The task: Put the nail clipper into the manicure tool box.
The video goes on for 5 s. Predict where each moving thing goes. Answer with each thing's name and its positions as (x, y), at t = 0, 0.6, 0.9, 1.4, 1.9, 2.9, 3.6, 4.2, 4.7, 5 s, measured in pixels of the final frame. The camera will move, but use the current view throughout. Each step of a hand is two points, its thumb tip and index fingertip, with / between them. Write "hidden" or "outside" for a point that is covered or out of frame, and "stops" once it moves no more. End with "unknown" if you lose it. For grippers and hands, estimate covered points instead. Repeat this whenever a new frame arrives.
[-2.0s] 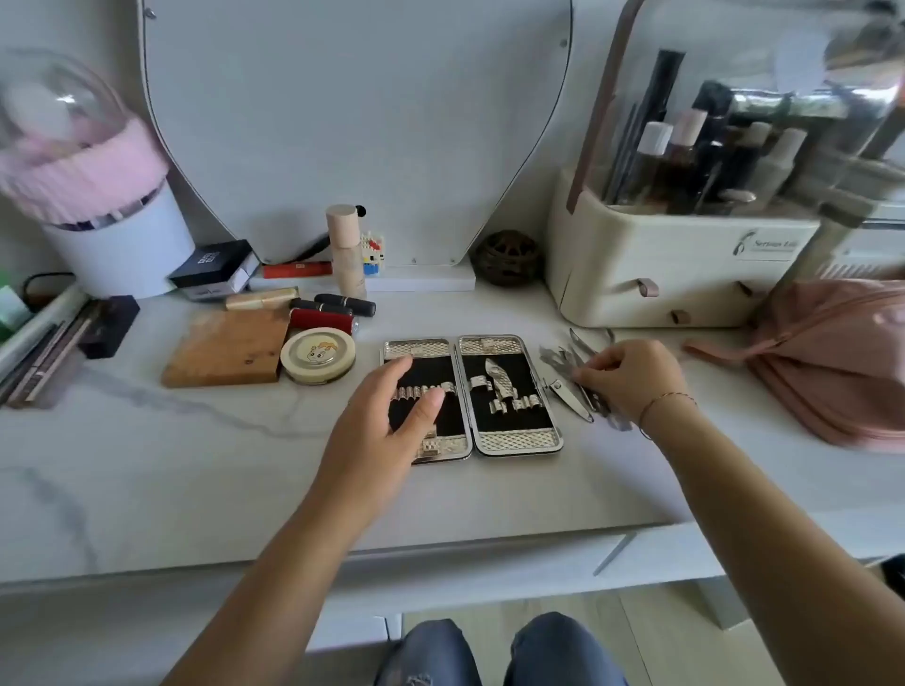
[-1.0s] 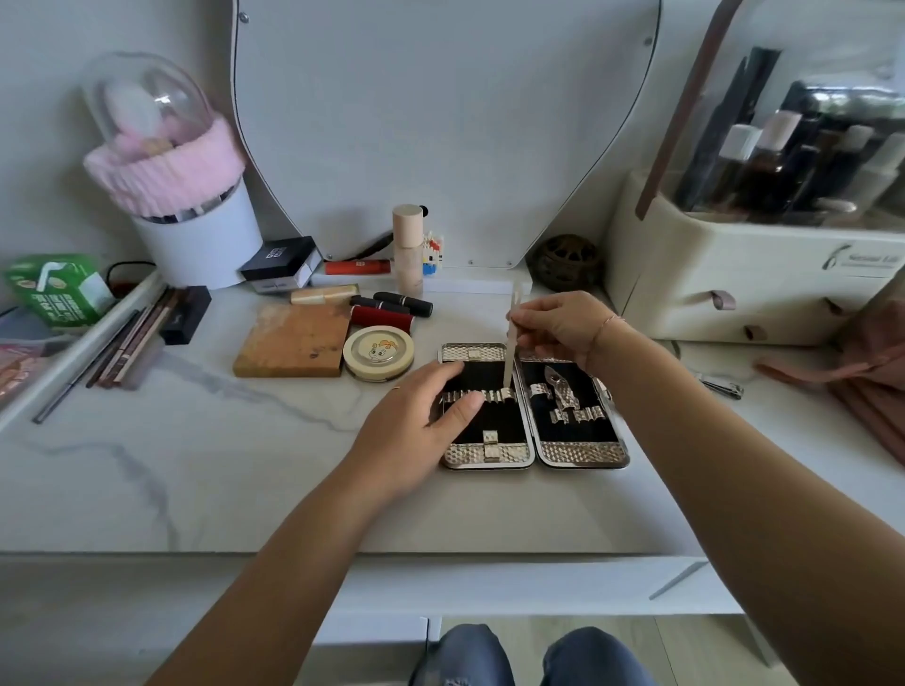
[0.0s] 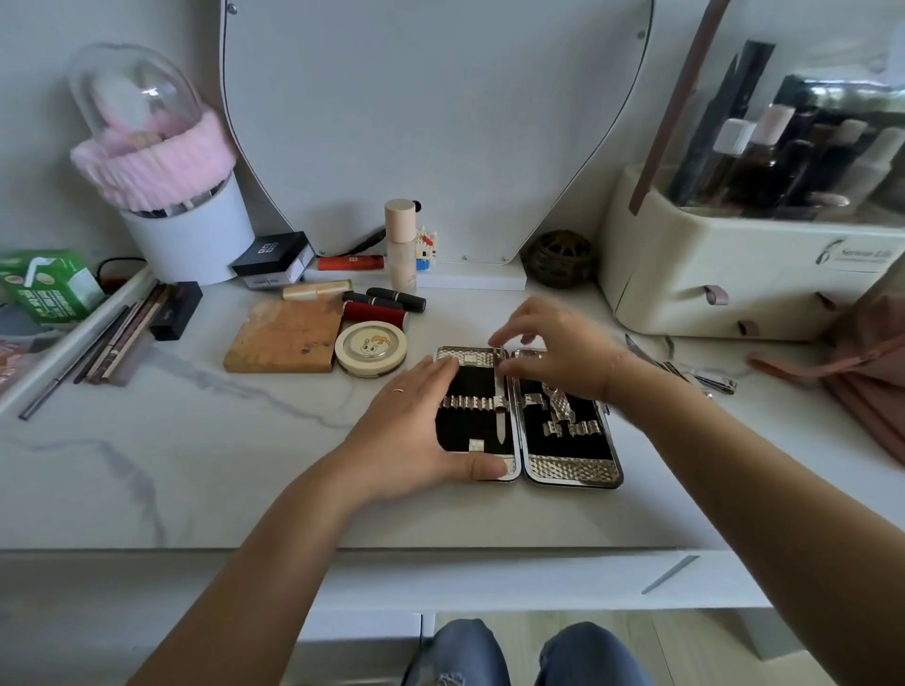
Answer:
flat metal nail file: (501, 402) (504, 409) (504, 398) (504, 398) (505, 396) (505, 395) (510, 394) (507, 409) (513, 423) (514, 422)
left hand: (511, 465)/(465, 347) (505, 489)/(461, 352) (512, 484)/(462, 351) (506, 481)/(462, 351) (508, 478)/(463, 350) (516, 415)/(482, 395) (513, 410)/(476, 403) (500, 463)/(497, 382) (506, 476)/(493, 384) (513, 465)/(497, 385)
right hand: (497, 363)/(487, 341) (524, 395)/(490, 372) (525, 342)/(510, 322) (495, 343)/(492, 334) (496, 335)/(495, 333) (488, 339)/(493, 341) (489, 337)/(498, 345) (485, 360)/(494, 343) (516, 392)/(497, 372) (645, 370)/(637, 361)

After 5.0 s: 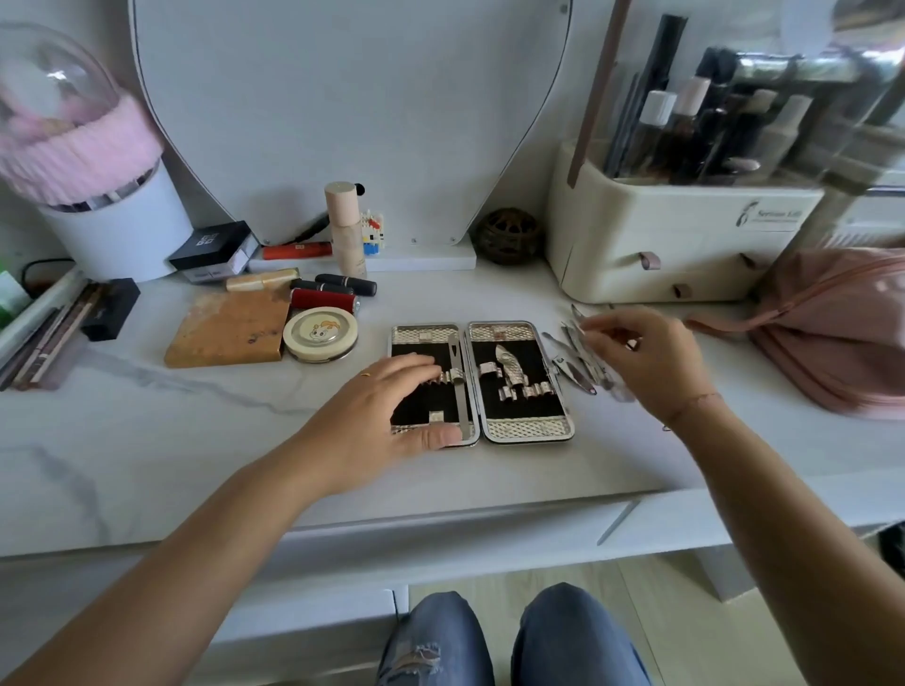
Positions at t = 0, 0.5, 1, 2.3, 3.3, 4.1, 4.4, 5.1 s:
silver nail clipper: (573, 373) (565, 363) (544, 350) (469, 370) (455, 385) (470, 426) (449, 429) (426, 434)
left hand: (459, 431)/(447, 360) (464, 427)/(440, 351) (475, 348)/(481, 320) (469, 354)/(484, 326) (448, 389)/(460, 368) (423, 454)/(425, 392) (422, 451)/(421, 391) (424, 450)/(422, 405)
right hand: (586, 335)/(578, 327) (558, 368)/(567, 361) (543, 338)/(528, 355) (483, 355)/(496, 372) (456, 363)/(460, 372) (512, 384)/(517, 397) (485, 391)/(492, 400) (473, 407)/(470, 415)

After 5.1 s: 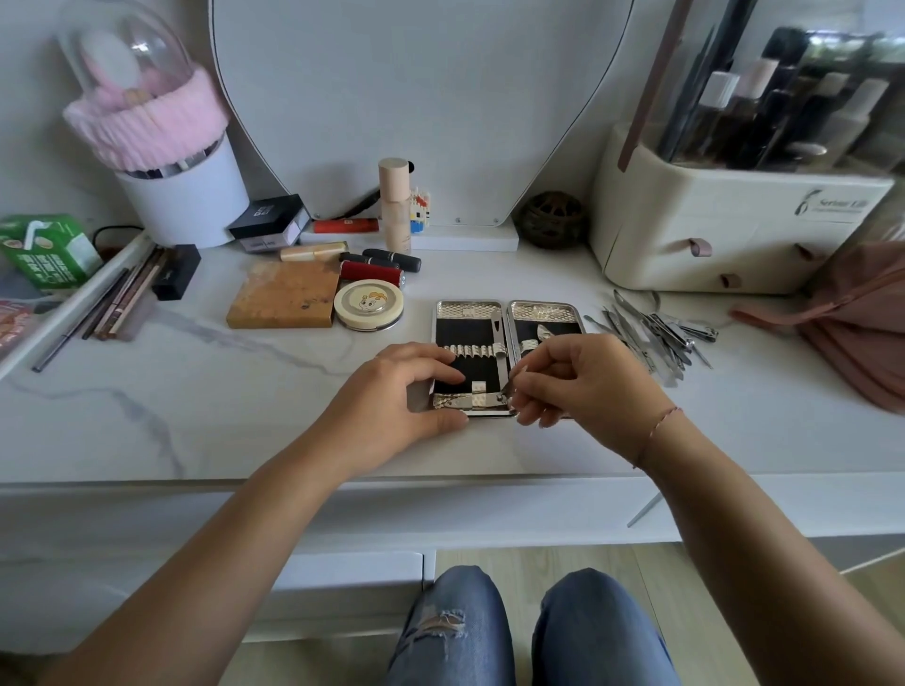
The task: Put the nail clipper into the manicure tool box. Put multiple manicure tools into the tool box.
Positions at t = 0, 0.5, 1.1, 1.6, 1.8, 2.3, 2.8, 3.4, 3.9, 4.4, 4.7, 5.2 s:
silver nail clipper: (696, 331) (696, 331) (696, 331) (696, 331) (691, 325) (679, 313) (499, 349) (507, 339) (500, 345) (476, 353) (457, 364) (469, 373)
left hand: (468, 417)/(467, 375) (458, 396)/(464, 386) (463, 401)/(464, 394) (461, 398)/(460, 396) (462, 397)/(463, 393) (461, 386)/(466, 383) (497, 342)/(500, 321) (491, 332)/(499, 341) (475, 334)/(481, 363) (452, 338)/(465, 342) (444, 381)/(450, 320) (454, 378)/(462, 349)
right hand: (518, 379)/(515, 386) (466, 398)/(476, 394) (484, 396)/(496, 398) (561, 355)/(563, 357) (668, 322)/(670, 317) (688, 321)/(692, 322) (504, 355)/(507, 353) (503, 336)/(519, 351) (495, 348)/(502, 346) (475, 344)/(461, 344) (456, 354)/(451, 361) (468, 346)/(465, 354)

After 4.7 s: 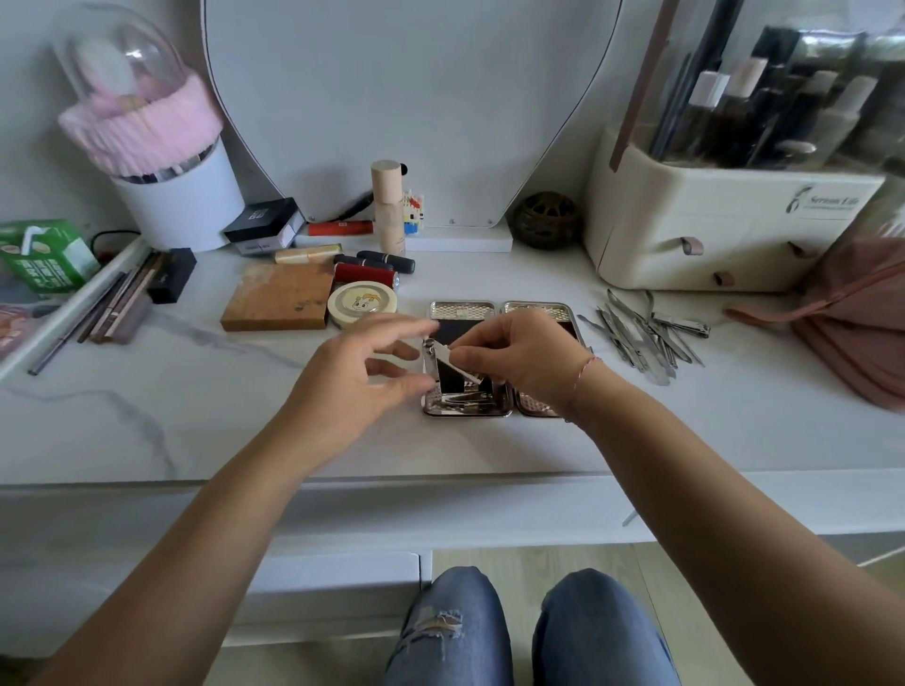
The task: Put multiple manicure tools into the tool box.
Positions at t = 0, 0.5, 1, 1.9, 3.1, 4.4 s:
silver nail clipper: (447, 364) (459, 372) (454, 365) (439, 374) (444, 375) (472, 391)
left hand: (435, 381)/(441, 320) (444, 378)/(452, 348) (442, 366)/(444, 344) (428, 385)/(436, 365) (436, 386)/(438, 371) (454, 403)/(460, 368)
right hand: (447, 354)/(443, 361) (459, 346)/(456, 354) (464, 369)/(479, 383) (450, 355)/(469, 374) (463, 358)/(473, 369) (519, 366)/(518, 364)

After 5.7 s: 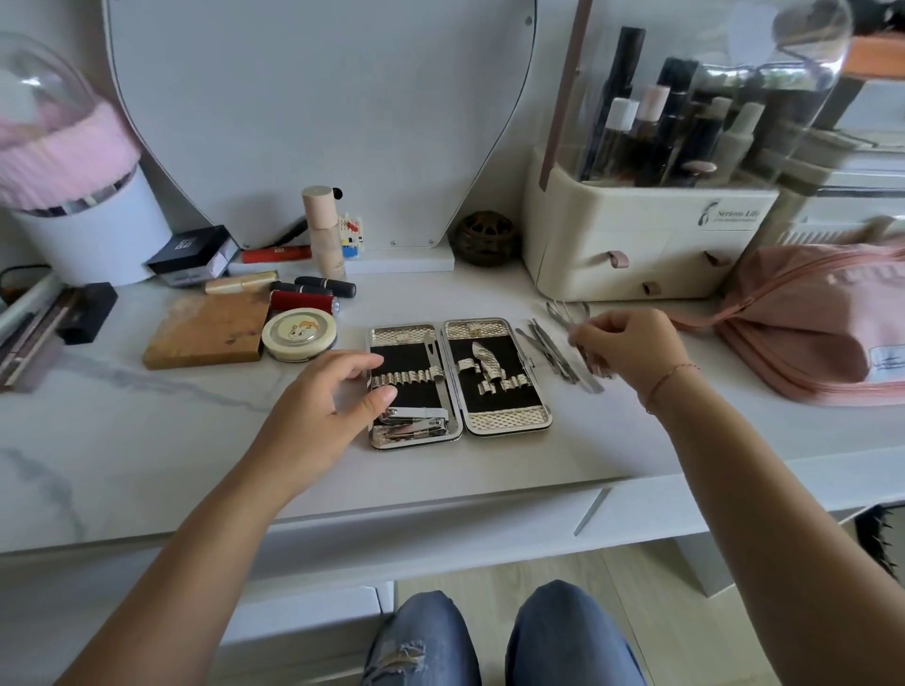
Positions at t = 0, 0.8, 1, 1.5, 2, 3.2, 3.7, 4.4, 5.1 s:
slim metal cuticle knife: (580, 347) (393, 331) (393, 336) (403, 337) (403, 350) (409, 372) stops
thin metal manicure pick: hidden hidden hidden hidden hidden hidden hidden (523, 315) (405, 330)
left hand: (393, 389)/(391, 356) (390, 388)/(386, 353) (390, 390)/(384, 354) (419, 411)/(386, 351) (419, 413)/(385, 349) (416, 415)/(384, 348) (415, 413)/(386, 348) (412, 412)/(385, 347) (411, 405)/(383, 346)
right hand: (573, 330)/(574, 348) (395, 330)/(400, 337) (397, 332)/(404, 338) (406, 333)/(412, 338) (398, 344)/(422, 357) (400, 340)/(422, 347) (554, 342)/(565, 355) (528, 331)/(535, 334) (409, 347)/(393, 296)

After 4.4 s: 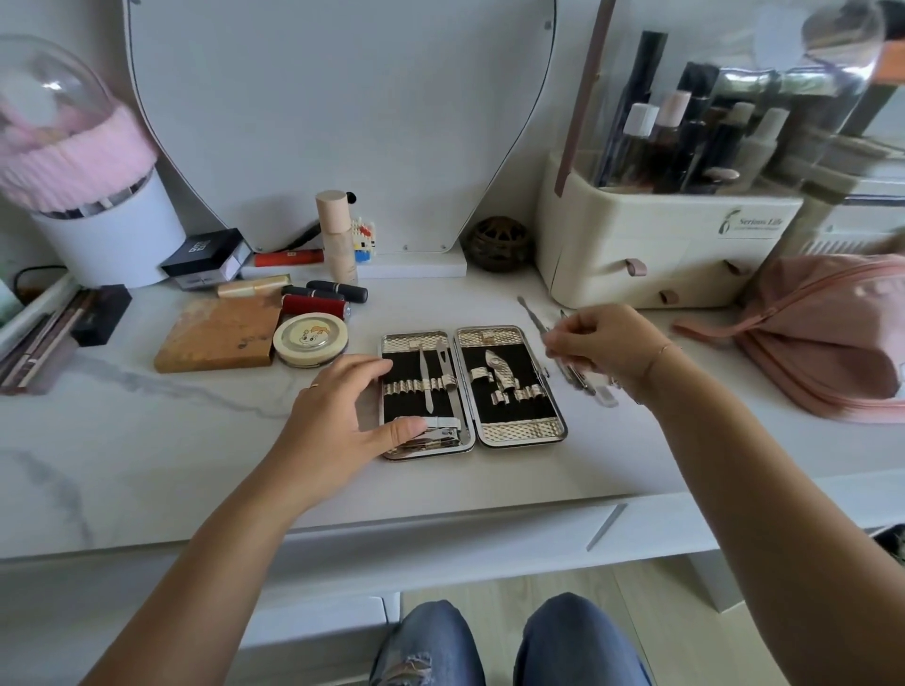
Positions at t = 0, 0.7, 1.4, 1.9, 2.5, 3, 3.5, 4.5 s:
thin metal manicure pick: (537, 324) (417, 337) (410, 358) (415, 372) (415, 382) stops
thin pointed metal tool: hidden hidden hidden hidden (565, 359) (565, 359) (565, 359) (548, 335)
left hand: (423, 422)/(396, 354) (422, 415)/(394, 353) (437, 435)/(396, 354) (444, 446)/(397, 352) stops
right hand: (542, 339)/(549, 343) (421, 354)/(405, 302) (407, 337)/(404, 323) (404, 356)/(404, 341) (425, 363)/(405, 351) (424, 368)/(408, 346) (565, 335)/(573, 342) (553, 337)/(551, 352)

